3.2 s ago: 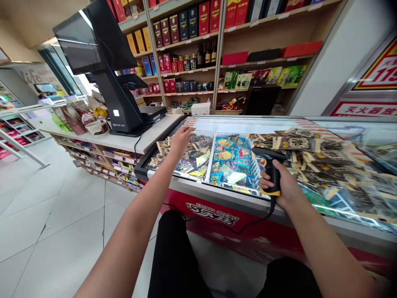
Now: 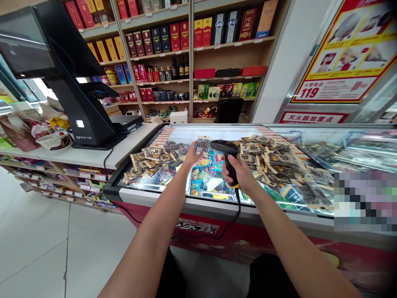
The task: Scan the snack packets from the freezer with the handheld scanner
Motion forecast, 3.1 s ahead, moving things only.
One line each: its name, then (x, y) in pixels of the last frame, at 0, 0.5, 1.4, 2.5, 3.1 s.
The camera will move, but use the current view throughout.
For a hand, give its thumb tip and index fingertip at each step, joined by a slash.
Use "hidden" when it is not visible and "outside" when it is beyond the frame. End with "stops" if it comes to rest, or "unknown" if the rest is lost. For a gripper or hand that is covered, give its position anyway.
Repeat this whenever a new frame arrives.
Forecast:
black and yellow handheld barcode scanner: (228, 159) (239, 166) (244, 167) (292, 181) (285, 179)
small brown and beige snack packet: (203, 146) (191, 134) hidden hidden hidden
small brown and beige snack packet: hidden hidden hidden (244, 154) (208, 147)
left hand: (205, 151)/(199, 141) (187, 142)/(188, 130) (172, 152)/(172, 145) (246, 162)/(244, 152) (211, 155)/(207, 147)
right hand: (227, 155)/(225, 162) (238, 155)/(238, 165) (243, 154)/(241, 165) (295, 172)/(278, 179) (284, 171)/(272, 179)

